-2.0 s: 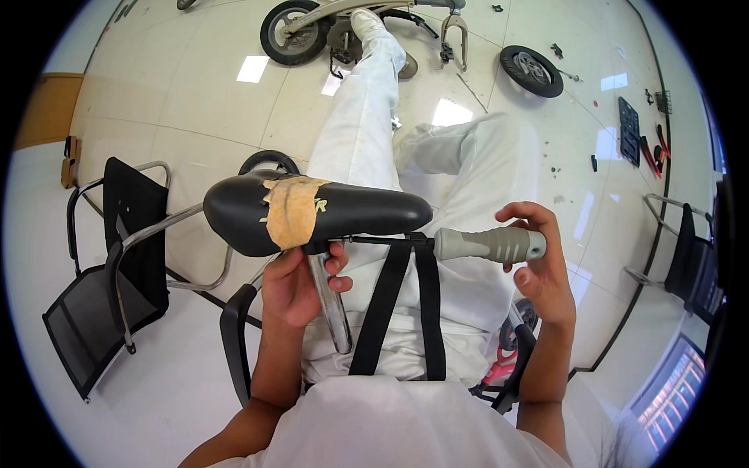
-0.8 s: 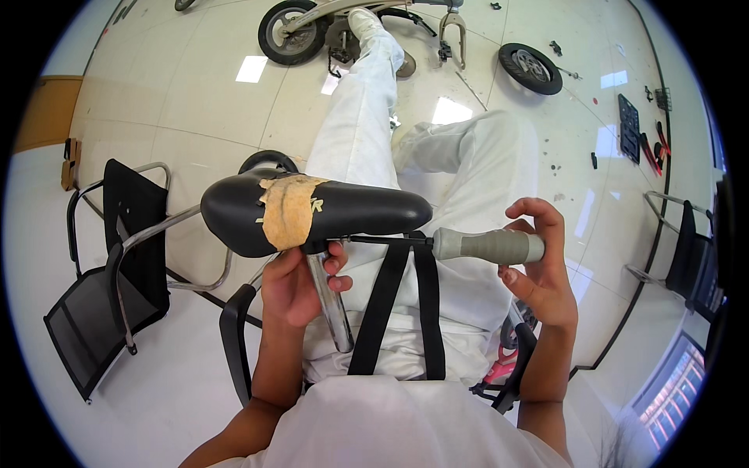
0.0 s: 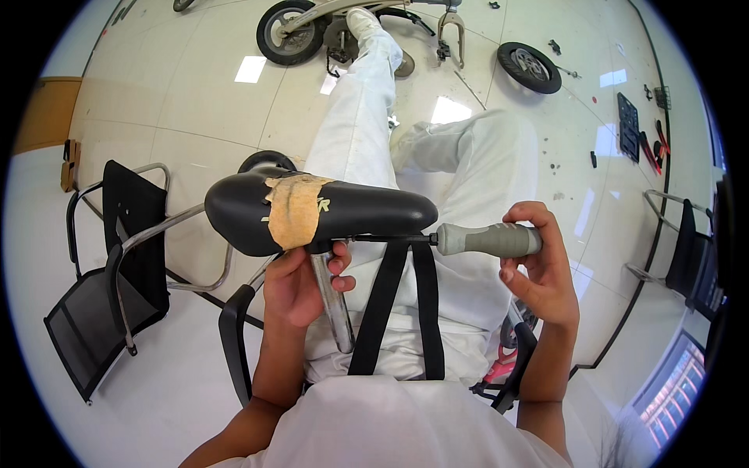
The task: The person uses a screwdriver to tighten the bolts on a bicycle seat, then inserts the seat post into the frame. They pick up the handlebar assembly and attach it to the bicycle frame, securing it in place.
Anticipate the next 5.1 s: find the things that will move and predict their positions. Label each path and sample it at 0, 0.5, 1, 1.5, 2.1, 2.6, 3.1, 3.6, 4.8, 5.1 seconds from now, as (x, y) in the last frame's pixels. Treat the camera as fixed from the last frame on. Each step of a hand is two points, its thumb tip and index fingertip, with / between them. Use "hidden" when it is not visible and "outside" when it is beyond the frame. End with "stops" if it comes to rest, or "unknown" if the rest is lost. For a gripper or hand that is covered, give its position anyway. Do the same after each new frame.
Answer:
black taped bicycle seat with metal post: (314, 218) (314, 216) (308, 215) (312, 217) (460, 212) (572, 273) (575, 288) (337, 198) (334, 214) (337, 214)
grey-handled screwdriver: (474, 240) (475, 254) (469, 254) (469, 250) hidden hidden hidden (516, 234) (503, 260) (499, 254)
left hand: (296, 244)/(327, 225) (292, 246)/(325, 218) (290, 241)/(321, 223) (291, 244)/(326, 222) (445, 348)/(463, 271) (515, 388)/(533, 324) (532, 389)/(539, 319) (333, 245)/(363, 217) (344, 250)/(359, 233) (344, 254)/(362, 229)
right hand: (511, 257)/(510, 220) (516, 267)/(513, 245) (513, 268)/(510, 250) (515, 255)/(499, 251) (522, 202)/(502, 202) (525, 208)/(507, 207) (527, 206)/(511, 203) (558, 242)/(551, 212) (529, 280)/(545, 244) (532, 262)/(538, 233)

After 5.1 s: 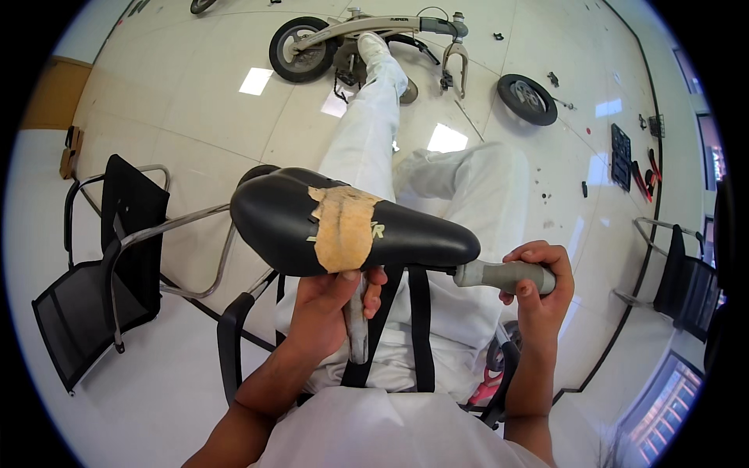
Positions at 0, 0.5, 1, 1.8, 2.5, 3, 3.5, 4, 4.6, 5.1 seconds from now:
black taped bicycle seat with metal post: (346, 232) (346, 221) (367, 210) (357, 228) (355, 235) (334, 234) (274, 164) (401, 35) (385, 46) (388, 48)
grey-handled screwdriver: (489, 275) (482, 263) (489, 250) (502, 258) (492, 264) (501, 249) (596, 245) (508, 221) (499, 208) (498, 208)
left hand: (352, 268)/(367, 247) (366, 269)/(367, 235) (350, 262)/(384, 232) (341, 274)/(379, 238) (338, 284)/(374, 243) (326, 284)/(364, 246) (298, 227)/(310, 174) (396, 55)/(398, 55) (385, 57)/(381, 54) (387, 59)/(386, 59)
right hand: (519, 281)/(525, 257) (512, 267)/(515, 239) (528, 245)/(517, 221) (546, 272)/(531, 236) (549, 246)/(523, 276) (552, 244)/(532, 254) (622, 242)/(615, 235) (501, 216)/(502, 219) (495, 206)/(498, 208) (494, 208)/(500, 208)

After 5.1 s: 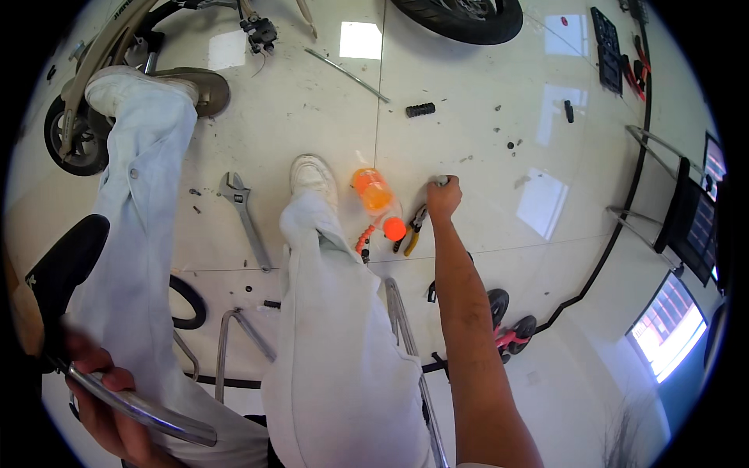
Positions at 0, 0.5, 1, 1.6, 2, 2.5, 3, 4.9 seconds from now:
black taped bicycle seat with metal post: (49, 292) (40, 348) hidden hidden hidden hidden hidden hidden
grey-handled screwdriver: (441, 181) (469, 159) hidden hidden hidden hidden hidden hidden
left hand: (76, 379)/(67, 328) (100, 405)/(90, 344) unknown
right hand: (436, 185)/(444, 179) (455, 144)/(467, 142) unknown

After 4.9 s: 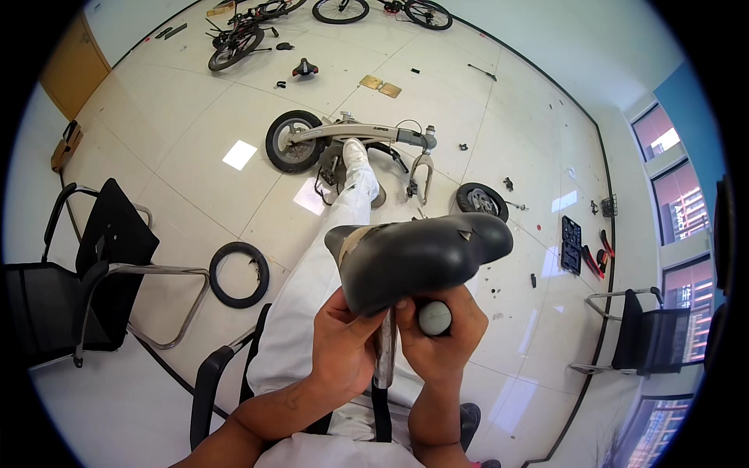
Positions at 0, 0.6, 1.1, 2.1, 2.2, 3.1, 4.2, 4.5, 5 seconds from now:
black taped bicycle seat with metal post: (407, 259) (406, 255) (405, 262) (408, 270) (407, 270) (408, 271) (412, 278) (419, 283) (416, 289)
grey-handled screwdriver: (434, 317) (436, 328) (434, 326) (435, 332) (435, 332) (428, 335) (445, 346) (441, 347) hidden
left hand: (386, 305)/(379, 280) (380, 301)/(379, 276) (386, 305)/(375, 279) (385, 309)/(375, 281) (385, 309)/(375, 280) (386, 312)/(377, 284) (387, 316)/(378, 287) stops
right hand: (403, 296)/(417, 288) (405, 300)/(422, 287) (403, 297)/(422, 290) (403, 304)/(431, 296) (403, 304)/(429, 298) (401, 312)/(419, 301) (409, 314)/(436, 299) (413, 315)/(435, 302) (401, 329)/(432, 305)

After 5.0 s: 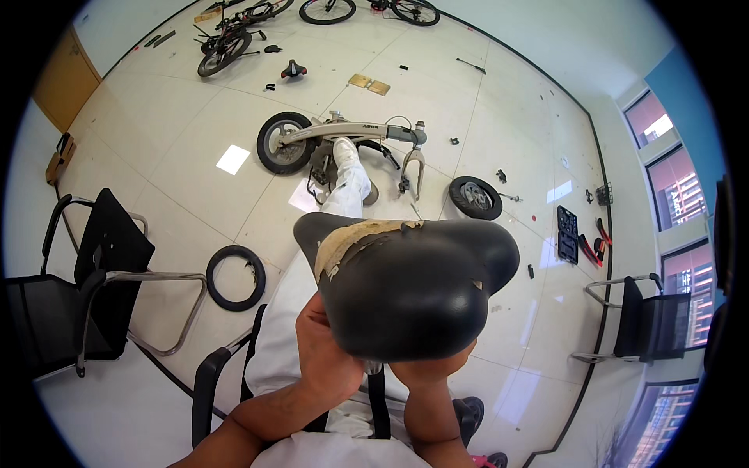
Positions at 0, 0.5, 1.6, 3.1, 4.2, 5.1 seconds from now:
black taped bicycle seat with metal post: (401, 281) (396, 280) (330, 253) (263, 208) (271, 228) (273, 228)
grey-handled screwdriver: hidden hidden (501, 324) (407, 271) (425, 283) (428, 285)
left hand: (370, 314)/(360, 284) (364, 313)/(356, 280) (289, 286)/(353, 273) (241, 246)/(259, 231) (251, 264)/(270, 243) (254, 269)/(277, 249)
right hand: (388, 322)/(417, 296) (383, 319)/(413, 300) (596, 329)/(573, 327) (433, 303)/(451, 270) (461, 317)/(486, 267) (464, 322)/(483, 265)

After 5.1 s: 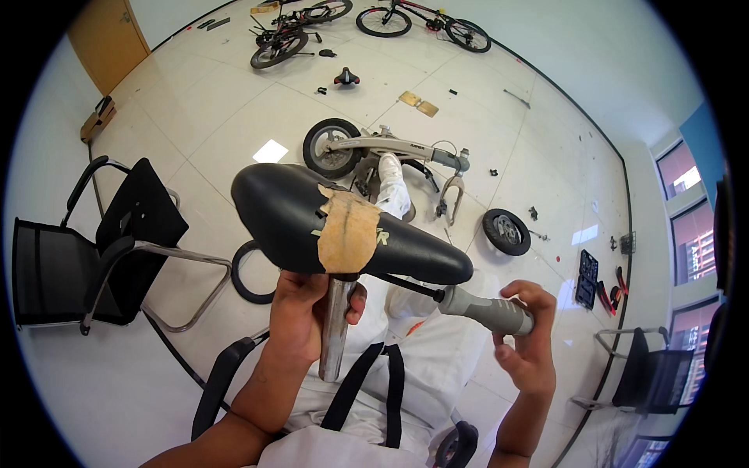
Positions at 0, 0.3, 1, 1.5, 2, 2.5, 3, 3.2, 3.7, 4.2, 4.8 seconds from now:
black taped bicycle seat with metal post: (344, 234) (349, 240) (361, 241) (371, 257) (375, 257) (370, 256) (353, 269) (355, 271) (367, 281) (370, 283) (361, 296)
grey-handled screwdriver: (474, 308) (482, 318) (472, 322) (473, 352) (474, 353) (464, 351) (446, 353) (444, 358) (449, 366) (447, 353) (435, 368)
left hand: (321, 270)/(343, 254) (324, 275)/(345, 254) (335, 269)/(354, 258) (339, 286)/(362, 268) (346, 287)/(364, 264) (342, 281)/(364, 264) (338, 285)/(363, 283) (348, 295)/(364, 292) (361, 301)/(374, 305) (362, 297)/(373, 306) (362, 315)/(364, 330)
right hand: (501, 345)/(523, 296) (502, 349)/(523, 310) (498, 343)/(502, 321) (476, 380)/(502, 345) (488, 374)/(491, 355) (485, 367)/(477, 361) (455, 374)/(474, 344) (455, 374)/(473, 352) (451, 388)/(462, 364) (446, 374)/(456, 350) (437, 387)/(453, 370)

